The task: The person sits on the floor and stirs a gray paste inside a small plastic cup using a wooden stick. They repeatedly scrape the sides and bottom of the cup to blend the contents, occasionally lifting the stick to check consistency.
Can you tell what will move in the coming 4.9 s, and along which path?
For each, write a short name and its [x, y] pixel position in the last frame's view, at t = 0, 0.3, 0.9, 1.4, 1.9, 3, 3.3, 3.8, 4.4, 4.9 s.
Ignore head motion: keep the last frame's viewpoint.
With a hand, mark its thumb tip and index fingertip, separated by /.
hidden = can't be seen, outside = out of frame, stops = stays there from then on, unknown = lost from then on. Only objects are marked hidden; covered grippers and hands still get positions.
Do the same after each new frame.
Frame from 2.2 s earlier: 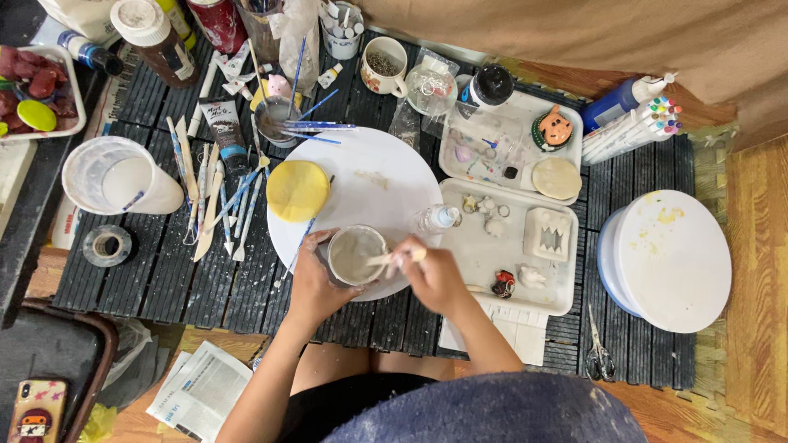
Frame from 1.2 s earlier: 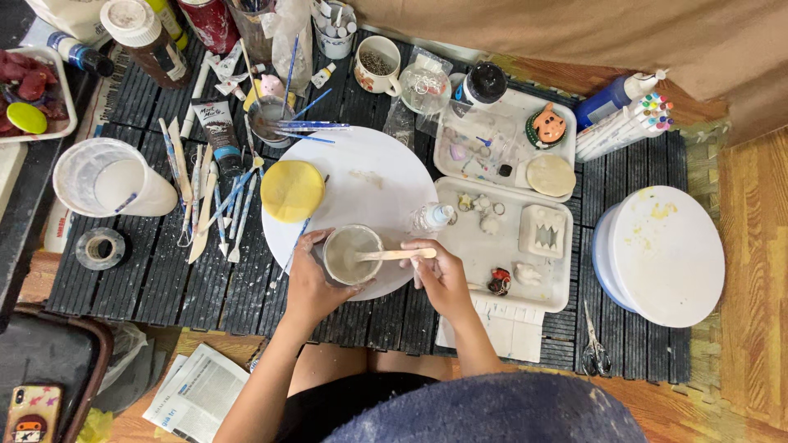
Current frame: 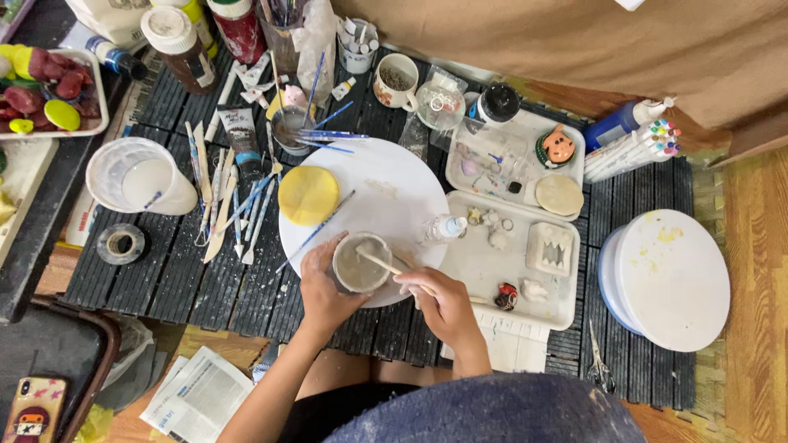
wooden stirring stick: [394, 271] [398, 288] [407, 276] [394, 271] [383, 279] [399, 270] [381, 282] [403, 274] [411, 266] [404, 268]
left hand: [374, 285]/[341, 234] [376, 285]/[341, 239] [374, 288]/[341, 241] [375, 284]/[342, 252] [379, 288]/[342, 245] [378, 290]/[338, 244] stops
right hand: [415, 286]/[402, 278] [395, 314]/[402, 311] [403, 286]/[410, 281] [407, 272]/[400, 268] [399, 286]/[388, 287] [411, 269]/[404, 272] [400, 284]/[385, 284] [427, 276]/[417, 274] [434, 278]/[423, 273] [431, 290]/[421, 278]

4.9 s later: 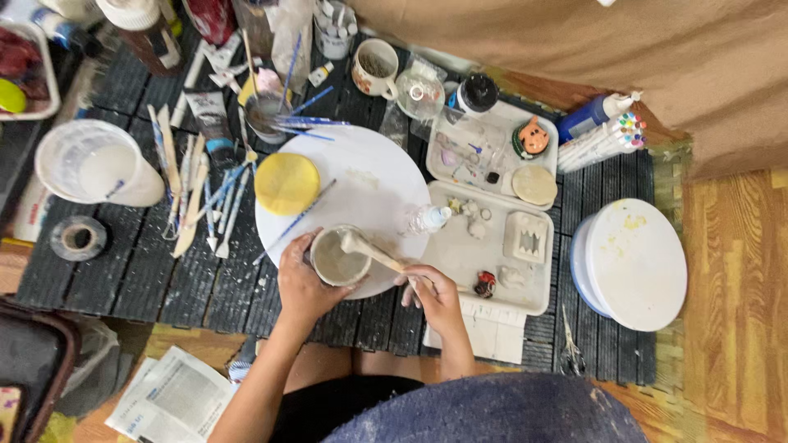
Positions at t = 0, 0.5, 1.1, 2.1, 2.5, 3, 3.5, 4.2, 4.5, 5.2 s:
small plastic cup of gray paste: [340, 256] [339, 255] [343, 252] [339, 252] [361, 236] [374, 221] stops
wooden stirring stick: [387, 260] [397, 259] [382, 265] [387, 262] [413, 261] [404, 229] [397, 240] [406, 242] [412, 232] [395, 225]
left hand: [359, 274]/[317, 232] [360, 275]/[316, 232] [363, 274]/[316, 231] [361, 275]/[313, 224] [381, 260]/[327, 207] [393, 252]/[343, 202] [386, 249]/[340, 199] [381, 253]/[340, 201] stops
right hand: [413, 280]/[404, 269] [428, 277]/[412, 276] [414, 286]/[407, 275] [416, 281]/[413, 267] [446, 269]/[434, 265] [416, 247]/[409, 237] [411, 245]/[403, 243] [417, 249]/[407, 242] [422, 242]/[416, 238] [405, 236]/[397, 234]

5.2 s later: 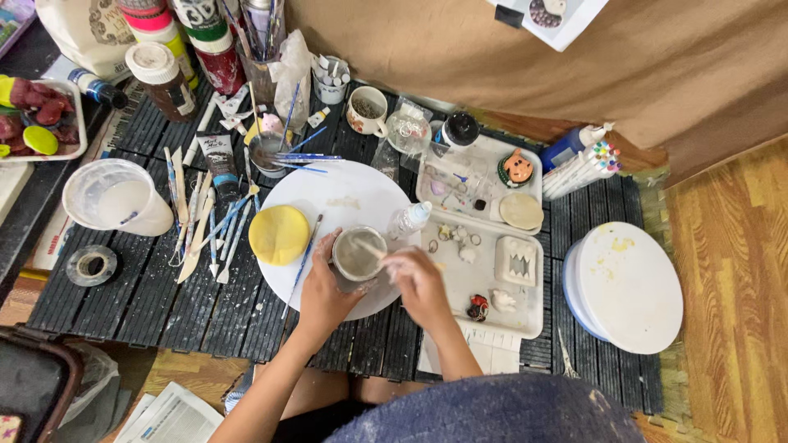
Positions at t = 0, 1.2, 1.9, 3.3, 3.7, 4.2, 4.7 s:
wooden stirring stick: [380, 255] [392, 274] [392, 256] [379, 263] [393, 267] [397, 283] [375, 269]
left hand: [374, 282]/[332, 234] [370, 285]/[333, 236] [366, 286]/[327, 234] [359, 294]/[332, 238] stops
right hand: [391, 265]/[383, 264] [404, 272]/[397, 275] [405, 251]/[400, 244] [395, 274]/[378, 272] [407, 279]/[395, 276] [413, 278]/[399, 282] [386, 273]/[373, 272]

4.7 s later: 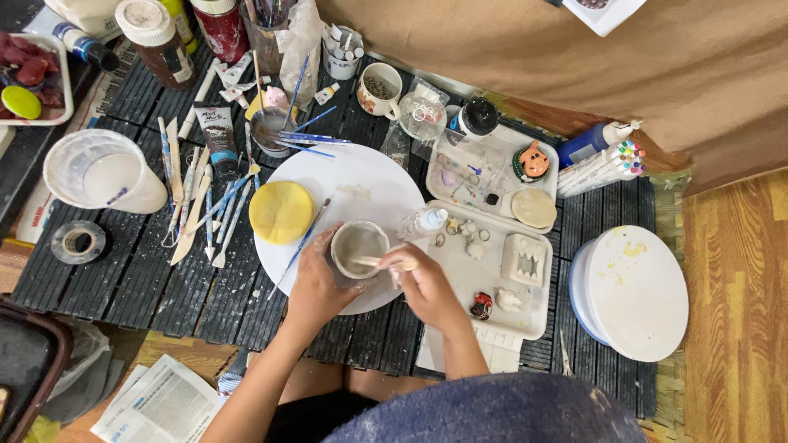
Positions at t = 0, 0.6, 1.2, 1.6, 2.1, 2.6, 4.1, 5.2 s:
wooden stirring stick: [383, 262] [405, 254] [383, 235] [397, 242] [391, 241] [384, 244] [417, 260] [414, 268]
right hand: [394, 267]/[381, 265] [417, 255]/[411, 256] [393, 239]/[387, 234] [405, 245]/[401, 242] [396, 247]/[390, 245] [394, 254]/[387, 246] [446, 264]/[439, 260] [439, 284]/[436, 270]

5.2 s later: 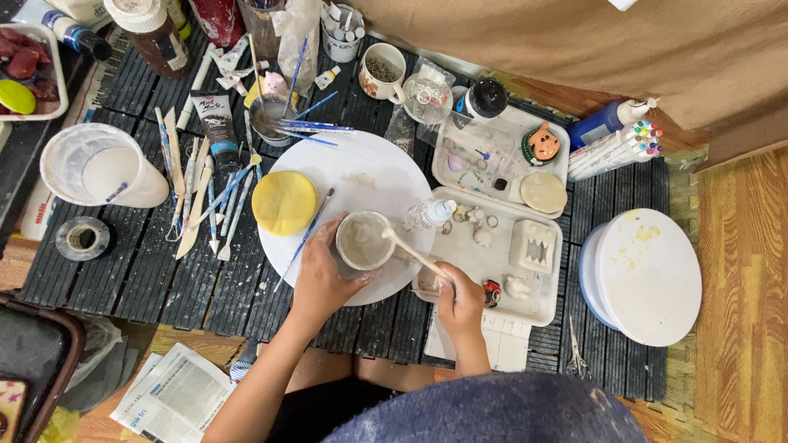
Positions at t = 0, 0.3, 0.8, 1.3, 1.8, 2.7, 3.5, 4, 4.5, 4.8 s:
wooden stirring stick: [419, 257] [404, 257] [401, 259] [409, 250] [411, 253] [408, 245] [397, 258] [389, 254] [408, 248] [416, 248]
right hand: [444, 274]/[441, 259] [431, 280]/[427, 266] [426, 282]/[423, 267] [425, 267]/[420, 262] [435, 256]/[428, 253] [432, 252]/[422, 245] [404, 258]/[394, 258] [407, 258]/[394, 253] [427, 260]/[418, 251] [443, 267]/[430, 260]

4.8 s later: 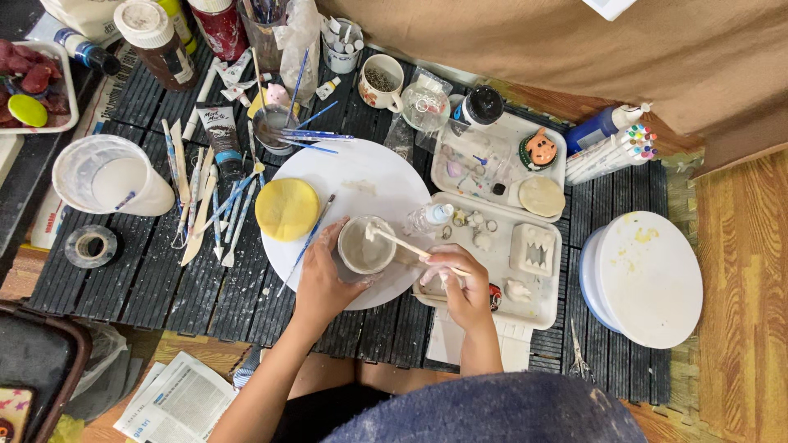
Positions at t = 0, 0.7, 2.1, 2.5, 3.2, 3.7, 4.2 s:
wooden stirring stick: [416, 250] [410, 262] [410, 262] [409, 261] [428, 263] stops
right hand: [444, 268]/[431, 261] [432, 278]/[428, 261] [434, 281]/[428, 267] [444, 275]/[440, 268] [456, 276]/[451, 274] stops

